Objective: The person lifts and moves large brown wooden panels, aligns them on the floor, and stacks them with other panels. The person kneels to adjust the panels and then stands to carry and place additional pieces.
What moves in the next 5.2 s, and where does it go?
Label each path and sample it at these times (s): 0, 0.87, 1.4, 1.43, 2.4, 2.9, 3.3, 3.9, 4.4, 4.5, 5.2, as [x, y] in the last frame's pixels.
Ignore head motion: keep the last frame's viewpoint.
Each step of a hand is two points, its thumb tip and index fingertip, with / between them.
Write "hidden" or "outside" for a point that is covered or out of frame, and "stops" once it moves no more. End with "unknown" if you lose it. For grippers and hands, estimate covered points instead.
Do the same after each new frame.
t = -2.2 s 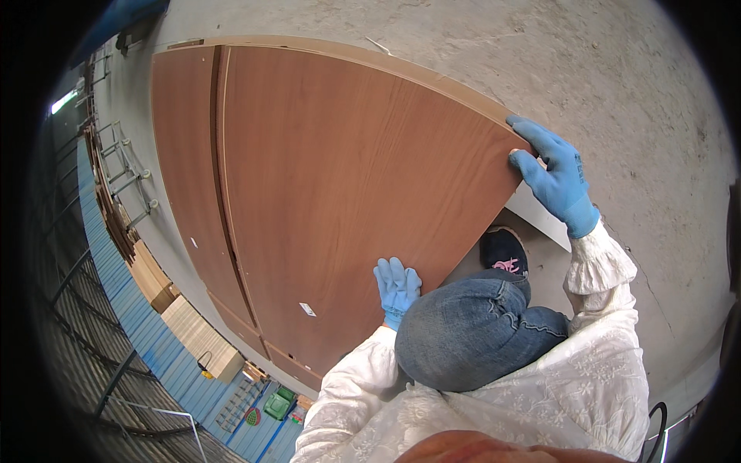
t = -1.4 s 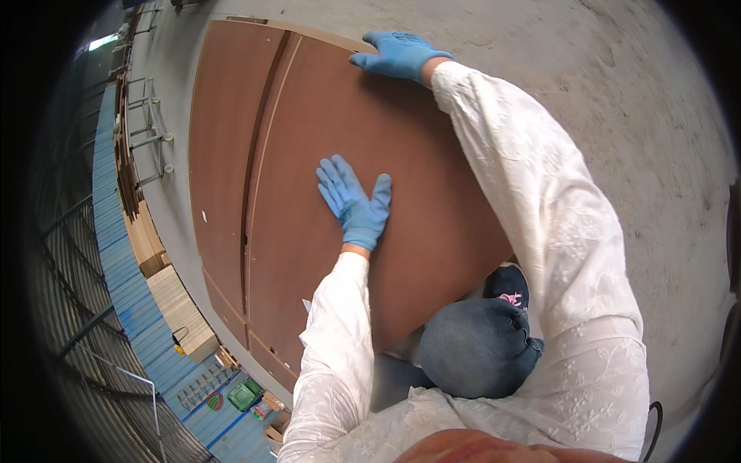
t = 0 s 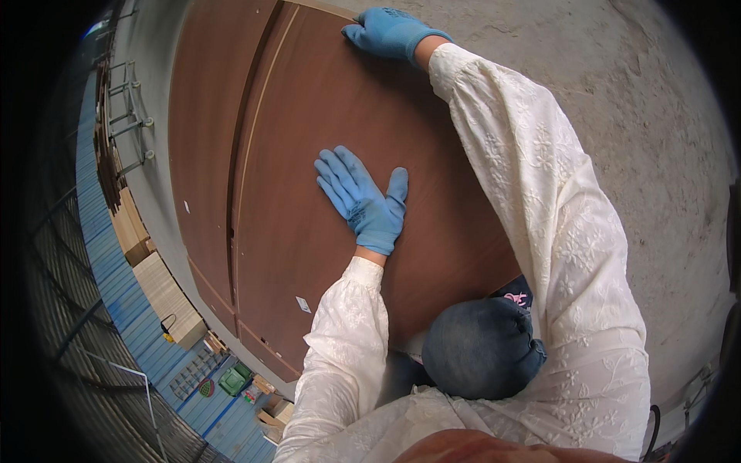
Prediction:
large brown wooden panel: [347, 191] [382, 179] [382, 179] [382, 179] [374, 176] [372, 175] [370, 174] [374, 170] [369, 171] stops
right hand: [345, 30]/[358, 28] [421, 18]/[421, 19] [430, 31]/[416, 25] [431, 33]/[415, 26] [380, 38]/[360, 29] [382, 40]/[361, 29] [384, 40]/[362, 32] [382, 33]/[363, 25] [354, 31]/[355, 34] stops

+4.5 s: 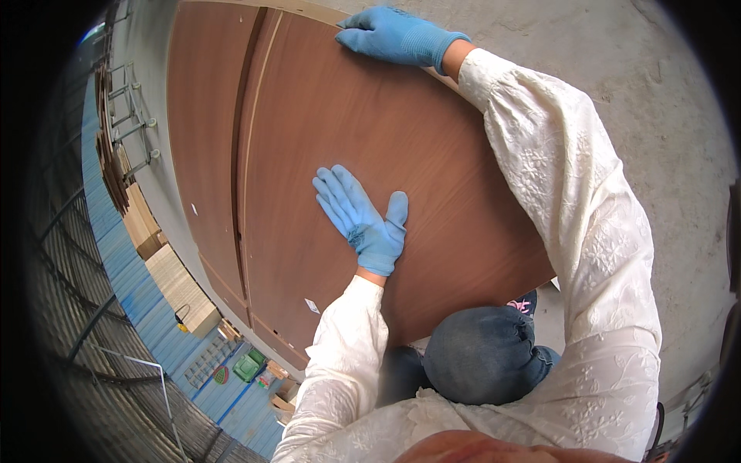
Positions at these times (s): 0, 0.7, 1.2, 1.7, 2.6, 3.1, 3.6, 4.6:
large brown wooden panel: [368, 183] [369, 186] [375, 196] [411, 227] [423, 245] [426, 254] [431, 249] [431, 269]
right hand: [343, 37]/[345, 34] [342, 36]/[347, 38] [356, 28]/[359, 28] [624, 199]/[622, 170] [588, 231]/[594, 208] [579, 246]/[593, 233] [580, 246]/[593, 234] [596, 238]/[605, 220]

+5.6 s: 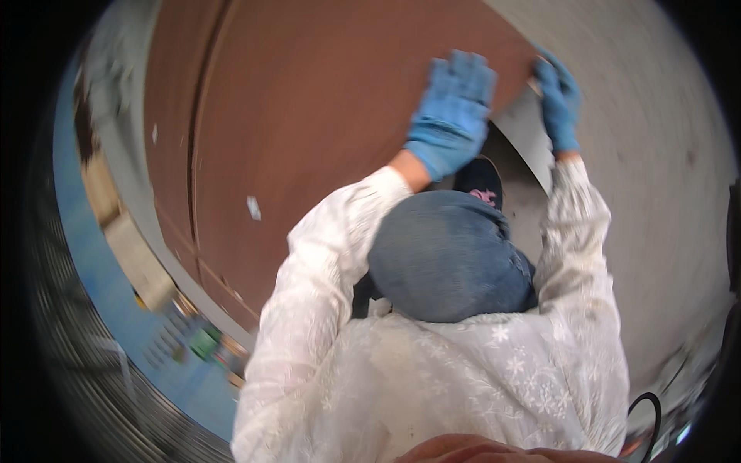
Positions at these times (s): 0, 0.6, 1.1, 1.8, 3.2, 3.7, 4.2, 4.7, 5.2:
large brown wooden panel: [318, 122] [274, 207] [263, 239] [257, 255] [314, 130] [351, 87] [354, 82] stops
left hand: [482, 125]/[489, 76] [267, 257]/[261, 270] [288, 281]/[296, 273] [290, 279]/[299, 272] [421, 171]/[387, 115] [410, 174]/[380, 120] stops
right hand: [539, 64]/[534, 52] [443, 139]/[419, 125] [446, 115]/[414, 110] [459, 126]/[432, 115] [512, 72]/[518, 46] [508, 37]/[498, 33] [509, 38]/[500, 33] [516, 42]/[506, 37] [520, 46]/[507, 37]

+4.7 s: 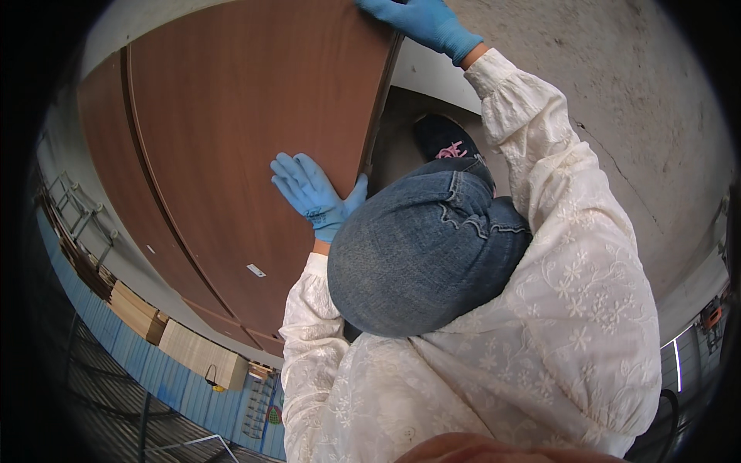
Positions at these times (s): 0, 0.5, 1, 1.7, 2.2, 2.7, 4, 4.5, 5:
large brown wooden panel: [255, 139] [254, 137] [257, 138] [254, 143] [249, 139] [237, 112] [229, 108] [220, 106] [220, 117]
right hand: [366, 0]/[361, 0] [373, 1]/[362, 0] [393, 2]/outside [393, 5]/[378, 0] [447, 14]/outside [461, 53]/[468, 39] [392, 16]/[383, 6] [359, 11]/[363, 1] [351, 11]/[356, 1]

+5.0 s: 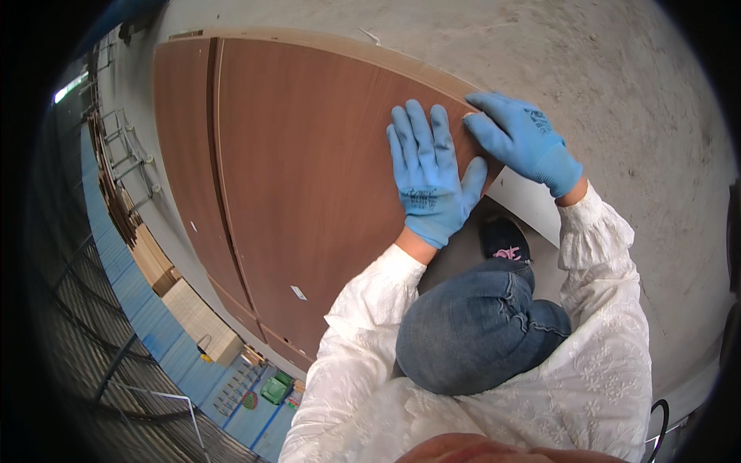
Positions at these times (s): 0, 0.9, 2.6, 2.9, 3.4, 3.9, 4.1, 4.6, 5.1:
large brown wooden panel: [324, 179] [338, 265] [355, 274] [349, 254] [369, 254] [366, 263] [365, 265] [366, 263] [341, 238]
left hand: [479, 163]/[437, 108] [325, 344]/[327, 340] [378, 313]/[366, 312] [376, 313]/[365, 312] [375, 315]/[366, 315] [376, 318]/[364, 319] [376, 318]/[364, 319] [377, 318]/[366, 320] [372, 327]/[363, 325]
right hand: [473, 120]/[475, 99] [529, 52]/[528, 53] [482, 198]/[489, 147] [494, 119]/[504, 68] [483, 24]/[502, 14] [489, 29]/[502, 19] [487, 34]/[502, 23] [490, 37]/[505, 27] [483, 94]/[496, 66]

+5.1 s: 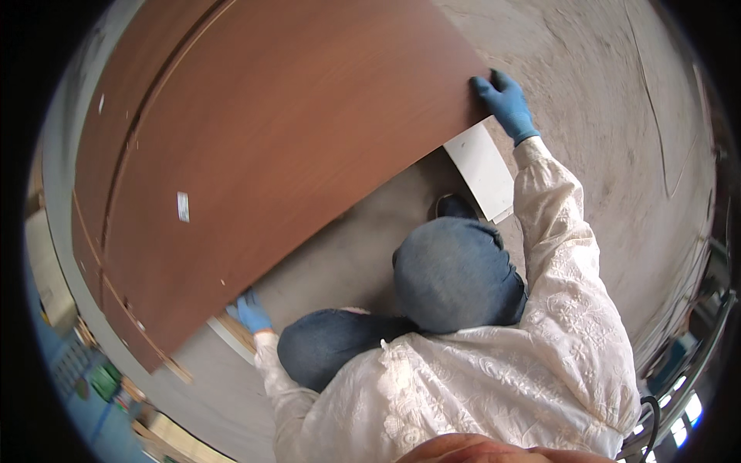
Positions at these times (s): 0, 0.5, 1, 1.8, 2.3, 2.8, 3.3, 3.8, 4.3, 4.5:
large brown wooden panel: [272, 145] [300, 100] [291, 95] [263, 136] [366, 45] [356, 43] [334, 49] [320, 47] [308, 53] [314, 44]
left hand: [238, 293]/[226, 290] [224, 299]/[225, 292] [242, 301]/[233, 305] [213, 238]/[201, 255] [407, 83]/[380, 38] [408, 86]/[380, 41] [368, 14]/outside [369, 18]/outside unknown
right hand: [475, 77]/[484, 72] [467, 88]/[476, 76] [465, 93]/[476, 80] [468, 58]/[473, 48] [427, 26]/[424, 19] [431, 27]/[427, 18] outside outside stops

